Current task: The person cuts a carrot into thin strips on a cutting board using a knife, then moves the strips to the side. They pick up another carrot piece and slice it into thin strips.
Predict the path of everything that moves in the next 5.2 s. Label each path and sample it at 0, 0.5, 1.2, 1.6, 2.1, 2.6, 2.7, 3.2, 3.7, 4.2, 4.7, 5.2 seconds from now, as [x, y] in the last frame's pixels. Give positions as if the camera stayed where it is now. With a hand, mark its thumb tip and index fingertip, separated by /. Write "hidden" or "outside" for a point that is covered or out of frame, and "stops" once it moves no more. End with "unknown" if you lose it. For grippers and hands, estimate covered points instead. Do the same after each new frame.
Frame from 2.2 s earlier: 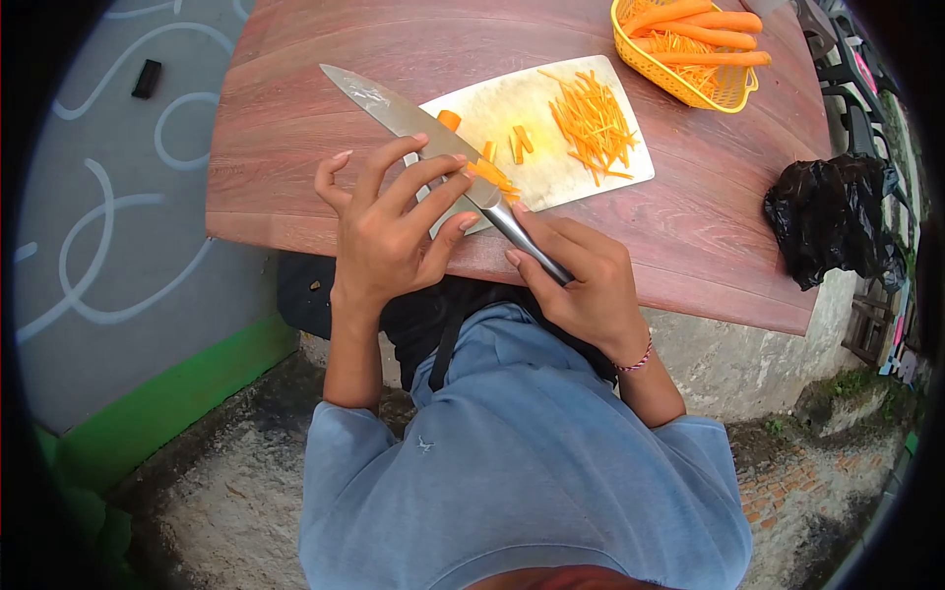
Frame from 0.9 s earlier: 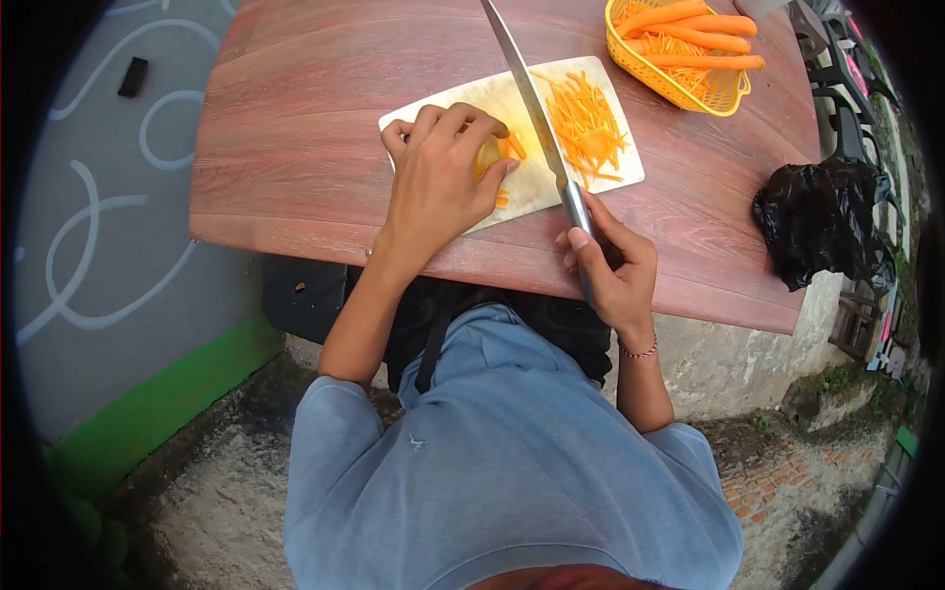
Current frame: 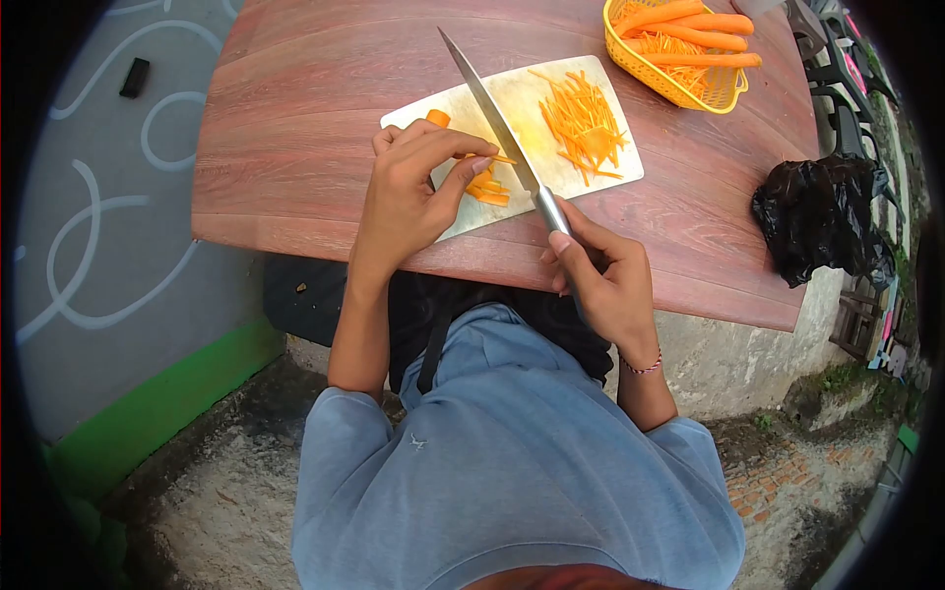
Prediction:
large steel kitchen knife: [520, 162] [548, 161] [540, 159] [535, 157] [532, 157] [518, 127] [527, 141] [532, 158] [524, 169] [536, 159] [532, 163] [513, 144]
thin carrot slice: [499, 158] [521, 142] [519, 144] [516, 145] stops
left hand: [479, 163]/[485, 149] [511, 160]/[507, 157] [508, 162]/[507, 141] [510, 164]/[509, 146] [508, 160]/[506, 149] stops
right hand: [551, 238]/[549, 200] [573, 235]/[572, 199] unknown

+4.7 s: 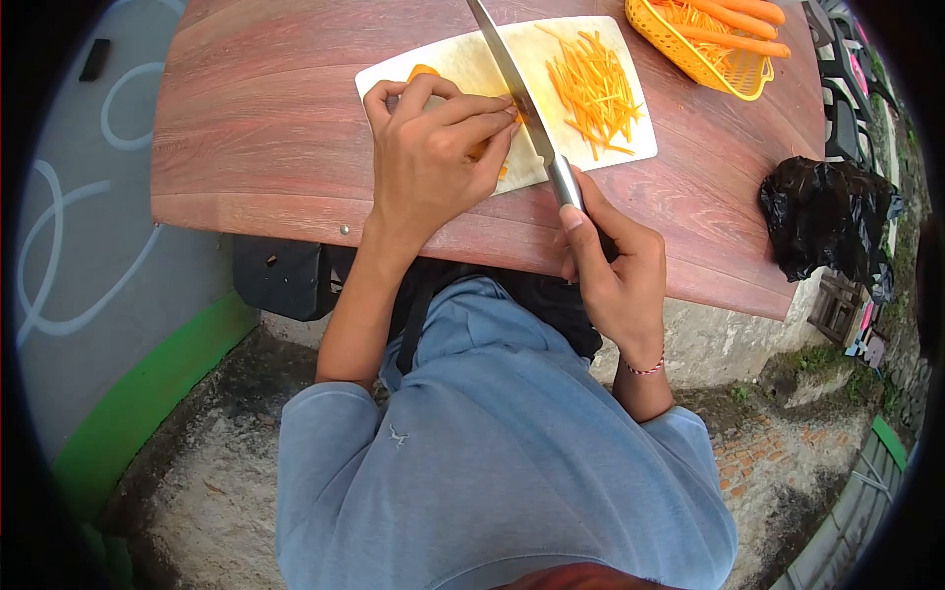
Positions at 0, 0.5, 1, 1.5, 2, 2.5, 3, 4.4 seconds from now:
large steel kitchen knife: [537, 133] [518, 109] [551, 128] [540, 148] [522, 119] [547, 131] [537, 148] [522, 116]
right hand: [564, 212]/[564, 169] [533, 187]/[546, 144] [569, 207]/[574, 172] [560, 231]/[566, 190] [534, 202]/[551, 152] [569, 207]/[574, 174] [553, 228]/[562, 185] [536, 191]/[549, 153]

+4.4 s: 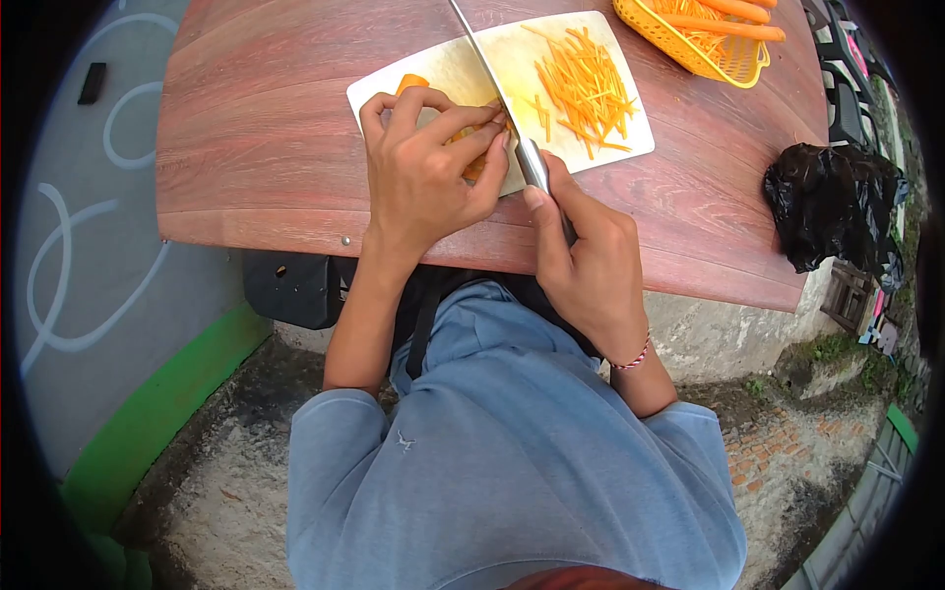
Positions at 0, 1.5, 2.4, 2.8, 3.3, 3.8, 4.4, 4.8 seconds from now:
large steel kitchen knife: [511, 119] [523, 136] [531, 113] [525, 136] [514, 99] [520, 121] [500, 83] [536, 77]
right hand: [529, 195]/[541, 155] [547, 219]/[551, 187] [562, 189]/[558, 153] [550, 212]/[553, 177] [545, 165]/[543, 138] [550, 196]/[550, 163] [531, 142]/[532, 132] [567, 146]/[561, 116]

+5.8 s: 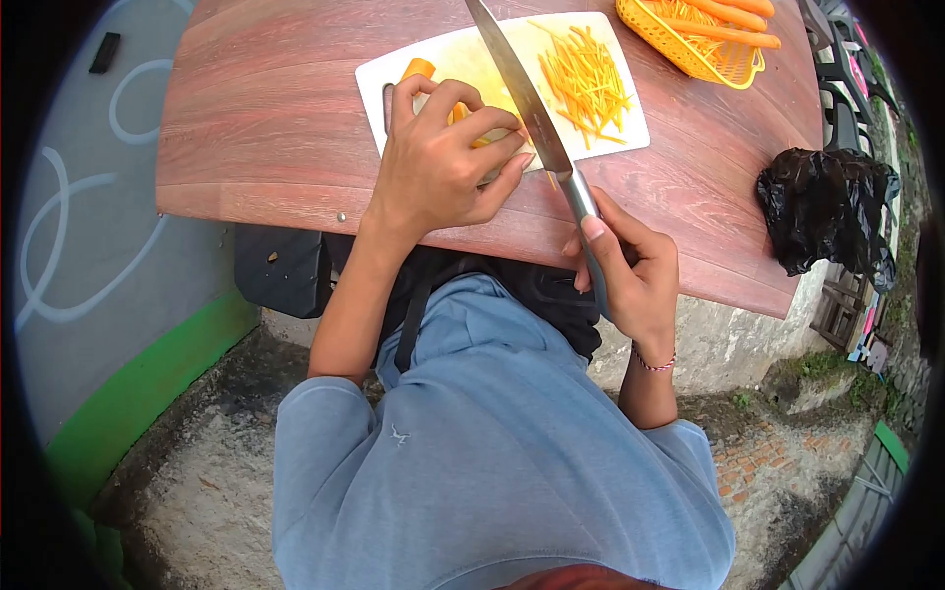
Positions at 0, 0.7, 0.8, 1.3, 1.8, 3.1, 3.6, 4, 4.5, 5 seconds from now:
large steel kitchen knife: [549, 145] [549, 155] [548, 153] [539, 105] [544, 139] [548, 90] [532, 121] [577, 84] [575, 97] [547, 96]
thin carrot slice: [526, 136] [523, 130] [523, 130] [523, 130] [523, 129] [524, 126] [510, 103] hidden hidden hidden
left hand: [519, 156]/[515, 141] [515, 157]/[516, 141] [514, 157]/[516, 141] [514, 157]/[518, 138] [514, 157]/[517, 141] [522, 157]/[517, 143] [497, 128]/[510, 110] [559, 150]/[577, 110] [599, 152]/[601, 82] [613, 171]/[593, 83]
right hand: [583, 221]/[574, 180] [578, 231]/[572, 192] [575, 230]/[572, 191] [571, 167]/[563, 140] [575, 209]/[567, 170] [574, 152]/[575, 126] [564, 194]/[560, 159] [608, 186]/[618, 138] [597, 196]/[612, 147] [582, 200]/[597, 151]

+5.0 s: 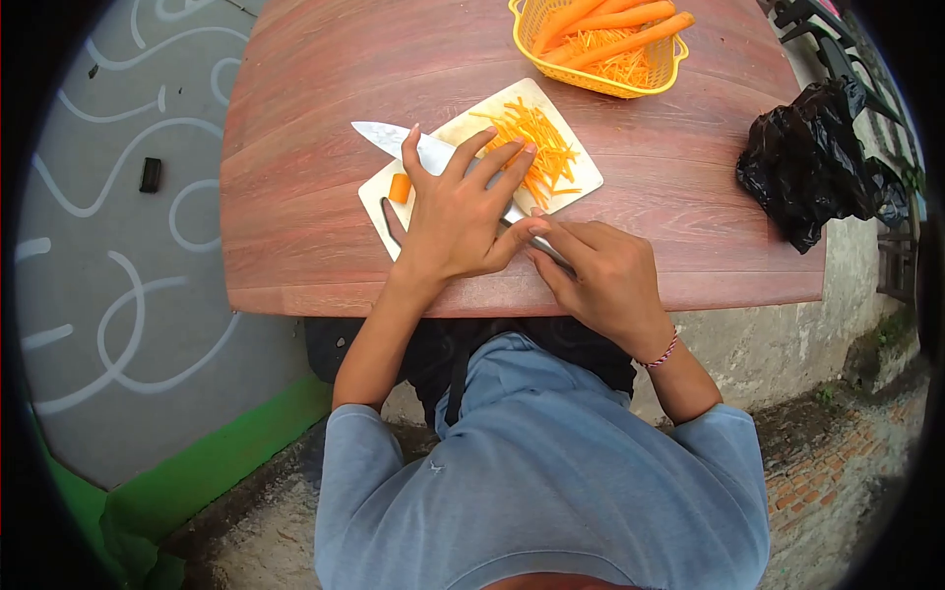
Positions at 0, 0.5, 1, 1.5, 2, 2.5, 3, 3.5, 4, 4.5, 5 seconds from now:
large steel kitchen knife: [480, 184] [504, 187] [486, 197] [492, 201] [491, 200] [491, 205] [470, 183] [485, 196] [493, 211] [474, 191] [488, 206]
thin carrot slice: hidden [454, 204] [454, 204] [469, 194] [477, 191] stops
left hand: [553, 225]/[523, 154] [412, 231]/[403, 222] [441, 232]/[430, 216] [460, 228]/[452, 212] [476, 232]/[468, 206] stops
right hand: [536, 257]/[533, 214] [554, 255]/[546, 220] [530, 256]/[523, 223] [531, 257]/[526, 225] [528, 254]/[523, 225] [531, 259]/[522, 229] [506, 230]/[504, 201] [520, 245]/[516, 218] [523, 266]/[525, 240] [504, 239]/[507, 219] [522, 257]/[519, 230]

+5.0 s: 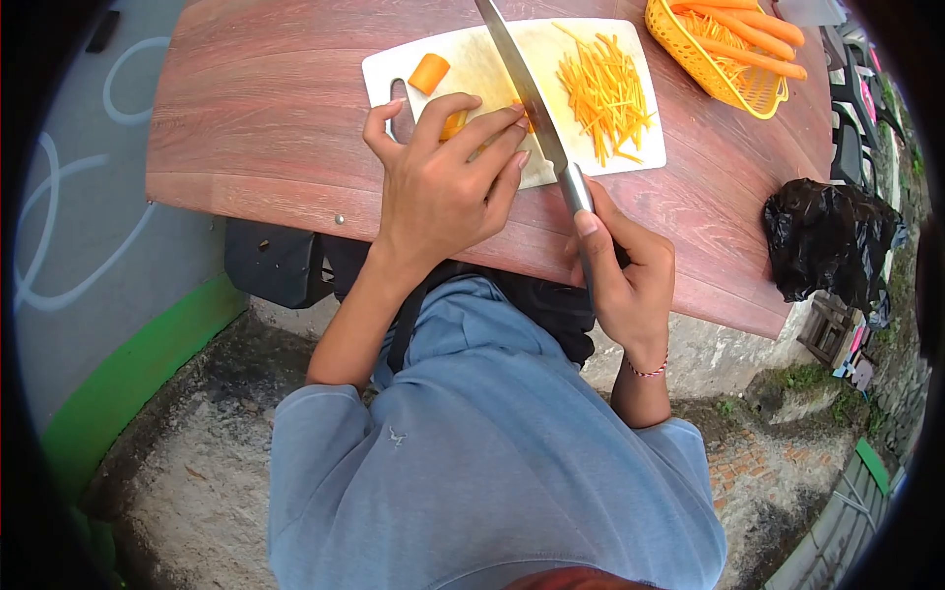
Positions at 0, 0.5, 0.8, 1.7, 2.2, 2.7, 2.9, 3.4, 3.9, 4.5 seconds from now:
large steel kitchen knife: [549, 139] [549, 147] [537, 107] [546, 140] [528, 99] [552, 127] [545, 131] [546, 141] [527, 99] [530, 111]
right hand: [576, 217]/[574, 180] [578, 221]/[577, 182] [569, 177]/[566, 143] [573, 218]/[573, 183] [559, 169]/[560, 141] [580, 198]/[580, 164] [574, 204]/[572, 169] [577, 214]/[575, 179] [556, 165]/[553, 138] [558, 182]/[561, 149]

